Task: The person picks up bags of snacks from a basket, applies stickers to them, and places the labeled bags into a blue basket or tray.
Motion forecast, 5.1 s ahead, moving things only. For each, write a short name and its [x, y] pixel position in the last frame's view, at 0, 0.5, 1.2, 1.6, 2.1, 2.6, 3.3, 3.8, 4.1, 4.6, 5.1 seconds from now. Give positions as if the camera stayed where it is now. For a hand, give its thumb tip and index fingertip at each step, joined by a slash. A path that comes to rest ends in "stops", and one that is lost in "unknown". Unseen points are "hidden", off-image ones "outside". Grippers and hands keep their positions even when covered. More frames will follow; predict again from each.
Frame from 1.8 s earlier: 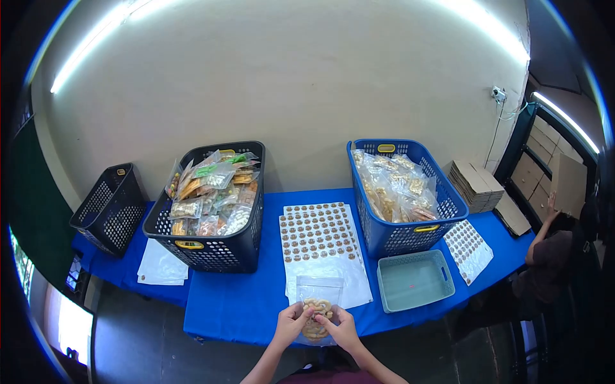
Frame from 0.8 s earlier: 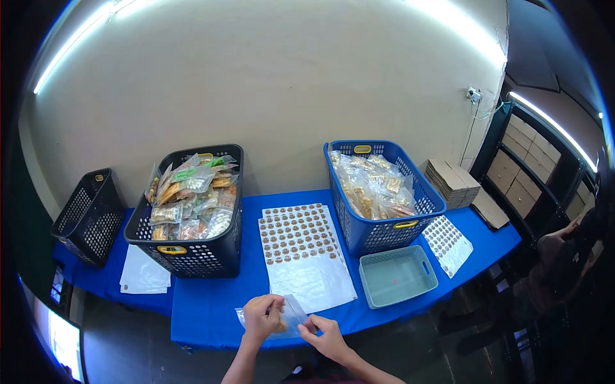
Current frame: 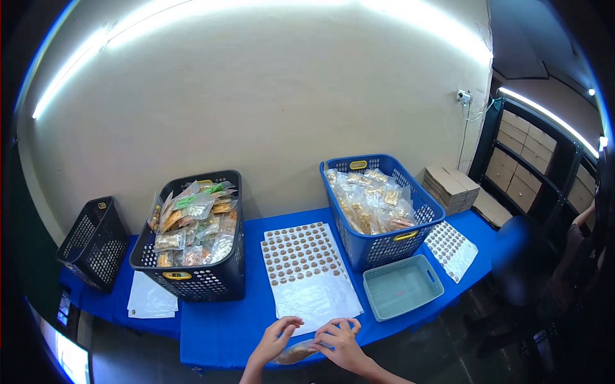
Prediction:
clear bag of pale curled snacks: [297, 352] [324, 341] [258, 312] [369, 300] [400, 270] [409, 259] [366, 183] [386, 215] stops
left hand: [297, 327]/[300, 325] [327, 319]/[323, 325] [244, 286]/[242, 286] [379, 264]/[383, 263] [413, 275]/[410, 272] [424, 269]/[423, 272] [402, 204]/[398, 210] [388, 222]/[371, 219] [348, 264]/[332, 258] [246, 291]/[233, 285] [207, 240]/[205, 234]
right hand: [315, 347]/[316, 342] [333, 337]/[339, 337] [396, 306]/[399, 311] [405, 297]/[400, 302] [432, 270]/[428, 275] [439, 266]/[434, 269] [493, 271]/[491, 271] [474, 266]/[472, 273] [457, 256]/[455, 264] [412, 233]/[401, 226] [374, 253]/[368, 263]

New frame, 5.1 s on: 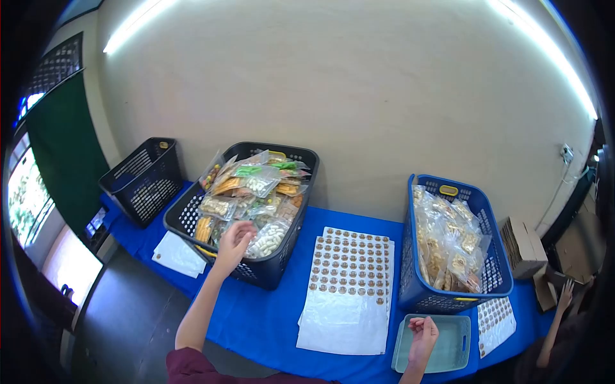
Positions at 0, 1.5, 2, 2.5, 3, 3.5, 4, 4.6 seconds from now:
clear bag of green stick snacks: [247, 171] [333, 312] [309, 313] [270, 325] [276, 328] [277, 330] [272, 329] [302, 320]
round brown sticker: [380, 300] [380, 300] [380, 300] [380, 300] [380, 300] [379, 300] [376, 305] [325, 323]
left hand: [250, 234]/[251, 225] [308, 309]/[307, 293] [306, 315]/[305, 307] [267, 326]/[263, 319] [272, 331]/[270, 323] [273, 332]/[273, 325] [270, 333]/[270, 326] [290, 329]/[292, 319]
right hand: [431, 317]/[418, 325] [343, 332]/[338, 335] [334, 338]/[333, 339] [377, 307]/[384, 298] [375, 309]/[383, 300] [375, 308]/[383, 300] [373, 310]/[377, 304] [334, 322]/[333, 318]

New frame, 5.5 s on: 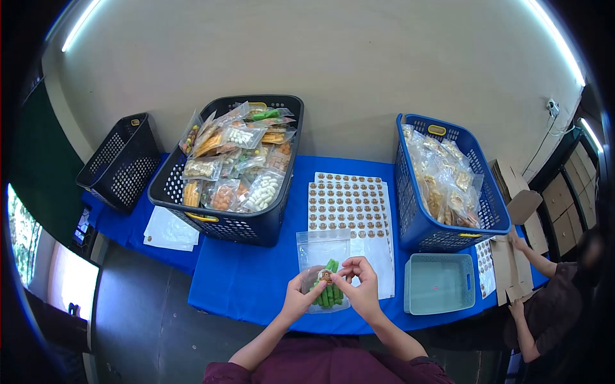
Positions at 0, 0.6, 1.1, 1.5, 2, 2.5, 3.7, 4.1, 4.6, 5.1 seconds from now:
clear bag of green stick snacks: [326, 274] [329, 273] [337, 280] [362, 284] [375, 273] [420, 263] [454, 269] [454, 275] [461, 274] [452, 265]
round brown sticker: [326, 276] [331, 276] [342, 280] [369, 281] [390, 268] [445, 256] [481, 267] [481, 271] [488, 270] [480, 263]
left hand: [325, 283]/[324, 269] [328, 283]/[328, 270] [333, 279]/[337, 279] [357, 284]/[360, 281] [370, 275]/[371, 271] [416, 264]/[415, 262] [452, 275]/[448, 268] [454, 281]/[450, 274] [462, 274]/[457, 275] [451, 262]/[450, 264]
right hand: [334, 276]/[344, 267] [332, 278]/[335, 268] [338, 283]/[341, 281] [363, 283]/[364, 286] [380, 270]/[377, 272] [422, 266]/[422, 261] [454, 281]/[455, 269] [456, 280]/[455, 272] [467, 272]/[464, 271] [455, 266]/[454, 265]

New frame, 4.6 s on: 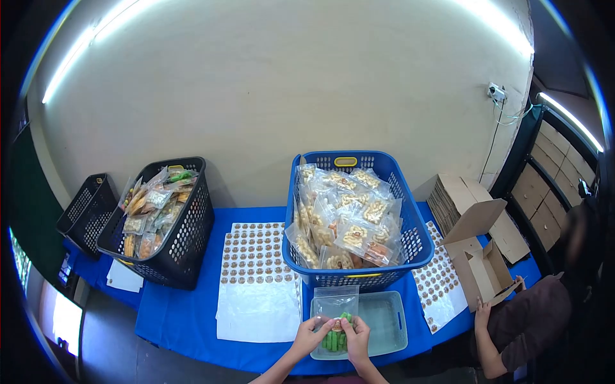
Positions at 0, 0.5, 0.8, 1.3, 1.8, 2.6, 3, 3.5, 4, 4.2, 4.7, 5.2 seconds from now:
clear bag of green stick snacks: [335, 323] [320, 312] [328, 311] [317, 315] [317, 312] [291, 300] [277, 306] [338, 337] [336, 322] [328, 310] [283, 292] [351, 302]
round brown sticker: [337, 324] [319, 314] [327, 314] [317, 320] [311, 322] hidden hidden hidden hidden hidden hidden [360, 305]
left hand: [332, 323]/[333, 323] [316, 309]/[318, 311] [320, 314]/[323, 312] [307, 321]/[311, 319] [296, 295]/[302, 299] [298, 280]/[298, 285] [288, 275]/[289, 282] [355, 315]/[359, 313] [358, 318]/[355, 318] [343, 303]/[340, 306] [269, 271]/[280, 280] [315, 296]/[344, 294]
right hand: [343, 320]/[341, 319] [320, 314]/[323, 312] [331, 310]/[332, 311] [316, 326]/[320, 320] [337, 326]/[342, 314] [318, 319]/[325, 321] [358, 330]/[361, 320] [364, 339]/[370, 337] [364, 329]/[367, 330] [350, 330]/[355, 330] [325, 338]/[326, 335] [371, 326]/[360, 323]

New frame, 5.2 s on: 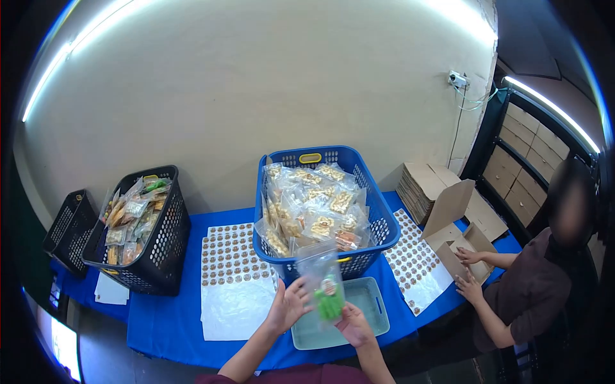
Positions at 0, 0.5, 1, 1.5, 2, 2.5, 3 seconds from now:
clear bag of green stick snacks: [324, 288] [312, 259] [332, 217] [332, 217] [332, 217] [332, 217] hidden
round brown sticker: [329, 287] [313, 253] hidden hidden hidden hidden hidden
left hand: [283, 279]/[311, 276] [318, 270]/[311, 256] [305, 236]/[289, 221] [193, 324]/[187, 316] [135, 301]/[134, 297] [141, 228]/[139, 222] [139, 214]/[137, 207]
right hand: [342, 306]/[332, 304] [369, 320]/[363, 319] [366, 340]/[361, 339] [320, 305]/[320, 313] [271, 297]/[272, 308] [254, 312]/[251, 322] [240, 324]/[237, 332]

